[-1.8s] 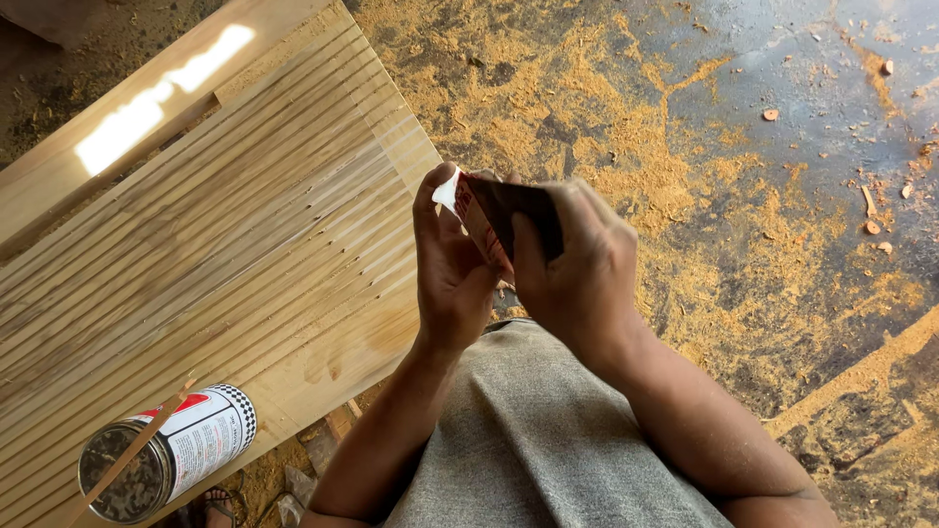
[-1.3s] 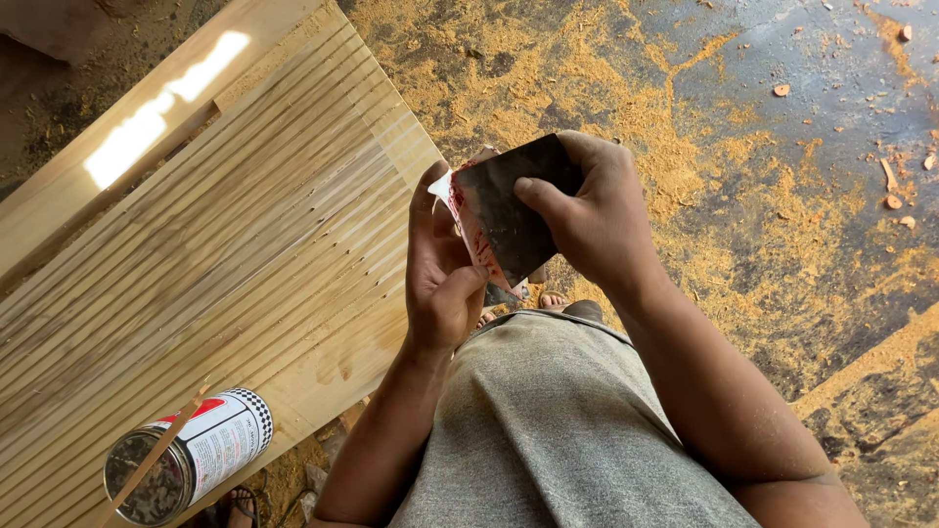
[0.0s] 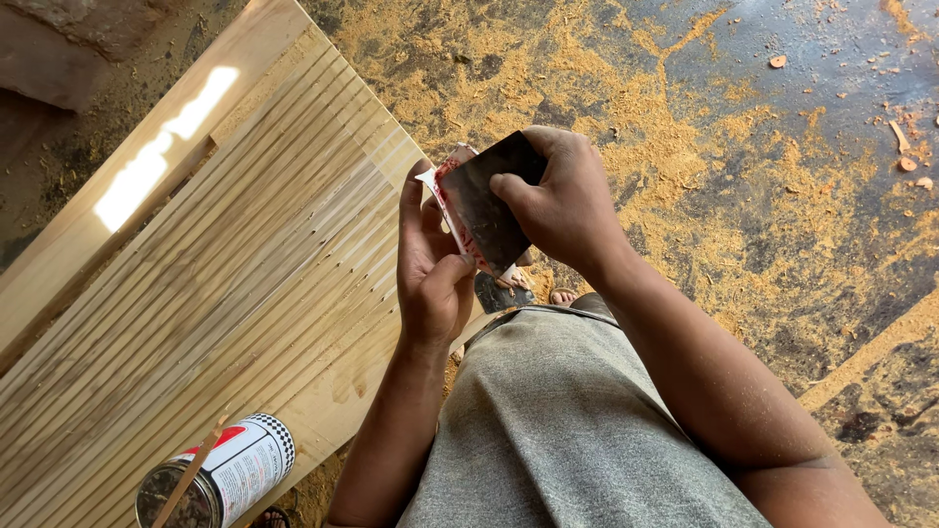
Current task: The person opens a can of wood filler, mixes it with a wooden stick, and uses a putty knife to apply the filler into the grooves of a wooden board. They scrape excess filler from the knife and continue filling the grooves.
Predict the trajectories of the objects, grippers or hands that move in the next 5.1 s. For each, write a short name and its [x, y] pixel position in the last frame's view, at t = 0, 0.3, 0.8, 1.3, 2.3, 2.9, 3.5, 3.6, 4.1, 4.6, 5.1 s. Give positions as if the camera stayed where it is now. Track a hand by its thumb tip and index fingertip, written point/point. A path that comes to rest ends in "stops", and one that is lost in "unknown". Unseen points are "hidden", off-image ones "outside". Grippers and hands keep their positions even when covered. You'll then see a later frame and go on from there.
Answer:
cut-open white and red tube: [449, 213] [441, 170] [438, 174] [439, 168] [444, 169] [445, 165] [443, 165] [441, 167] [439, 169] [432, 177] [428, 185]
flat dark metal scraper: [493, 199] [484, 192] [486, 188] [484, 195] [491, 197] [485, 204] [487, 202] [483, 209] [484, 212] [485, 215] [486, 239]
left hand: [466, 258]/[422, 163] [467, 250]/[416, 158] [466, 245]/[414, 153] [470, 223]/[412, 154] [463, 238]/[419, 151] [456, 245]/[422, 148] [457, 246]/[417, 147] [456, 242]/[415, 145] [454, 242]/[415, 146] [447, 243]/[403, 148] [450, 252]/[388, 148]
right hand: [503, 179]/[500, 172] [496, 172]/[498, 157] [491, 160]/[492, 150] [491, 173]/[495, 164] [500, 171]/[496, 167] [501, 180]/[494, 163] [499, 178]/[490, 159] [496, 182]/[487, 159] [495, 186]/[484, 160] [494, 192]/[484, 169] [496, 221]/[495, 188]

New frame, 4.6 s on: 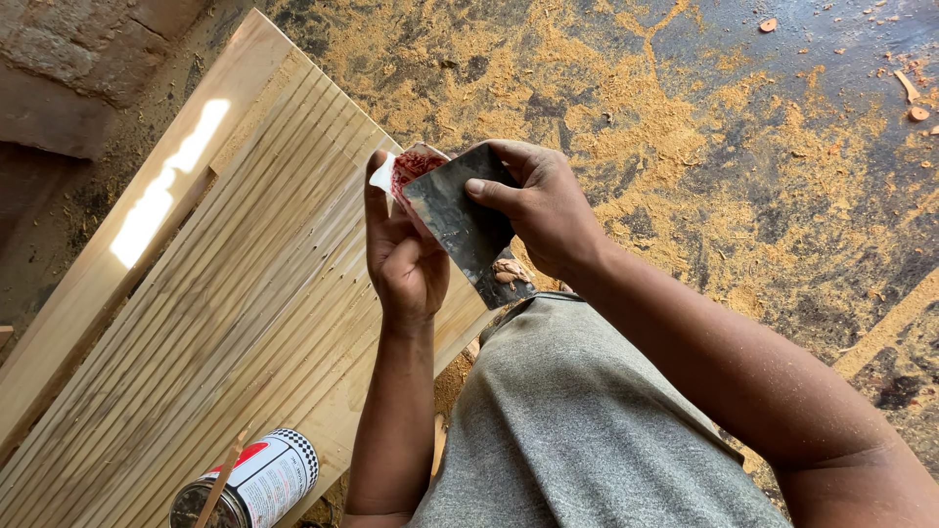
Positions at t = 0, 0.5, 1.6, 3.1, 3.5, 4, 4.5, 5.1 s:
cut-open white and red tube: [409, 177] [403, 186] [397, 191] [407, 193] [410, 203] [418, 205] stops
flat dark metal scraper: [462, 208] [462, 231] [448, 255] [452, 269] [457, 274] [458, 280] stops
left hand: [431, 241]/[377, 153] [433, 249]/[359, 153] [405, 217]/[326, 158] [385, 201]/[367, 149] [388, 217]/[360, 167] [363, 197]/[417, 175] [353, 198]/[419, 176] [401, 214]/[408, 177]
right hand: [468, 185]/[457, 163] [469, 212]/[465, 180] [456, 226]/[451, 196] [461, 236]/[445, 224] [466, 238]/[459, 223] [465, 243]/[455, 225] stops

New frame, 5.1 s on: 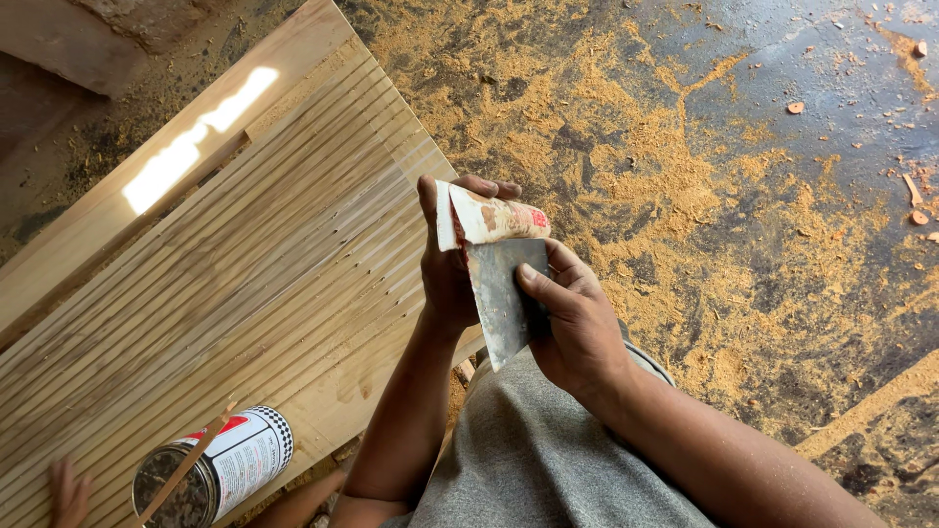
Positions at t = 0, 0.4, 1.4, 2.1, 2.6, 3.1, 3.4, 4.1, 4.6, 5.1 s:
cut-open white and red tube: [489, 219] [483, 222] [503, 224] [490, 230] [496, 238] [482, 241] [476, 239] [461, 275] [455, 274] [467, 280]
flat dark metal scraper: [509, 296] [520, 295] [555, 281] [554, 297] [537, 287] [540, 291] [549, 294] [558, 281] [492, 280] [484, 297]
left hand: [470, 221]/[479, 186] [489, 251]/[427, 167] [528, 256]/[457, 174] [523, 257]/[438, 174] [518, 282]/[455, 185] [517, 292]/[455, 184] [497, 292]/[441, 189] [466, 297]/[414, 226] [463, 305]/[435, 236] [471, 324]/[453, 247]
right hand: [523, 266]/[513, 238] [538, 270]/[534, 247] [569, 268]/[573, 251] [566, 287]/[571, 271] [546, 282]/[548, 267] [550, 277]/[548, 263] [566, 285]/[566, 270] [558, 270]/[564, 252] [518, 278]/[507, 278] [495, 294]/[475, 305]

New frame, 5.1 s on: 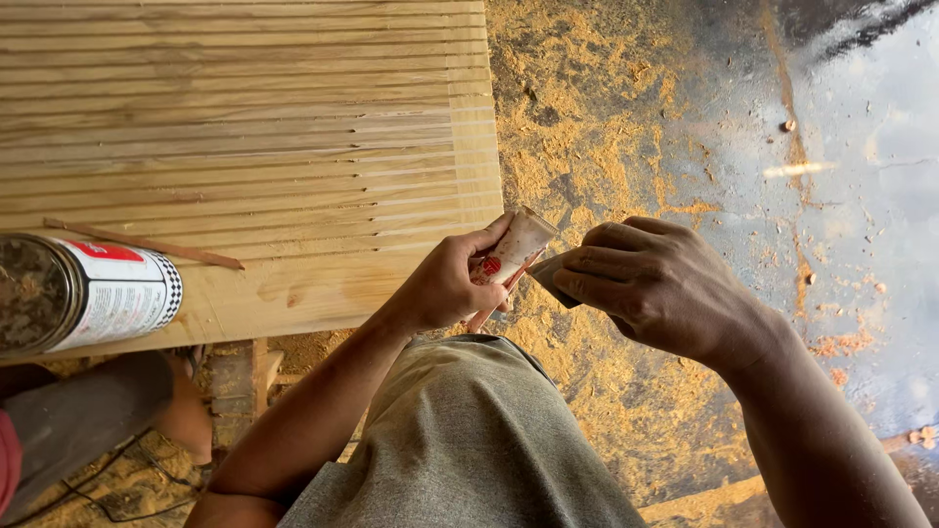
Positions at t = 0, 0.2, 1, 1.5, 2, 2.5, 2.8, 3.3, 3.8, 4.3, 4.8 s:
cut-open white and red tube: [511, 254] [516, 256] [523, 252] [525, 252] [506, 193] [507, 233] [516, 240] [516, 246] [516, 263] [519, 268] [390, 258]
flat dark metal scraper: [556, 277] [550, 283] [549, 272] [549, 276] [533, 307] [570, 274] [565, 265] [537, 271] [538, 287] [563, 287] [590, 291]
left hand: [498, 294]/[510, 217] [501, 300]/[510, 217] [506, 287]/[516, 211] [511, 276]/[529, 211] [490, 228]/[504, 158] [498, 272]/[497, 193] [503, 279]/[507, 197] [497, 288]/[512, 208] [500, 298]/[515, 213] [496, 304]/[515, 219] [398, 271]/[384, 232]
right hand: [568, 280]/[544, 279] [563, 285]/[543, 283] [560, 264]/[542, 269] [561, 271]/[539, 274] [546, 296]/[540, 303] [593, 279]/[588, 271] [574, 260]/[555, 262] [553, 268]/[539, 269] [546, 285]/[529, 284] [573, 281]/[566, 278] [595, 275]/[588, 266]

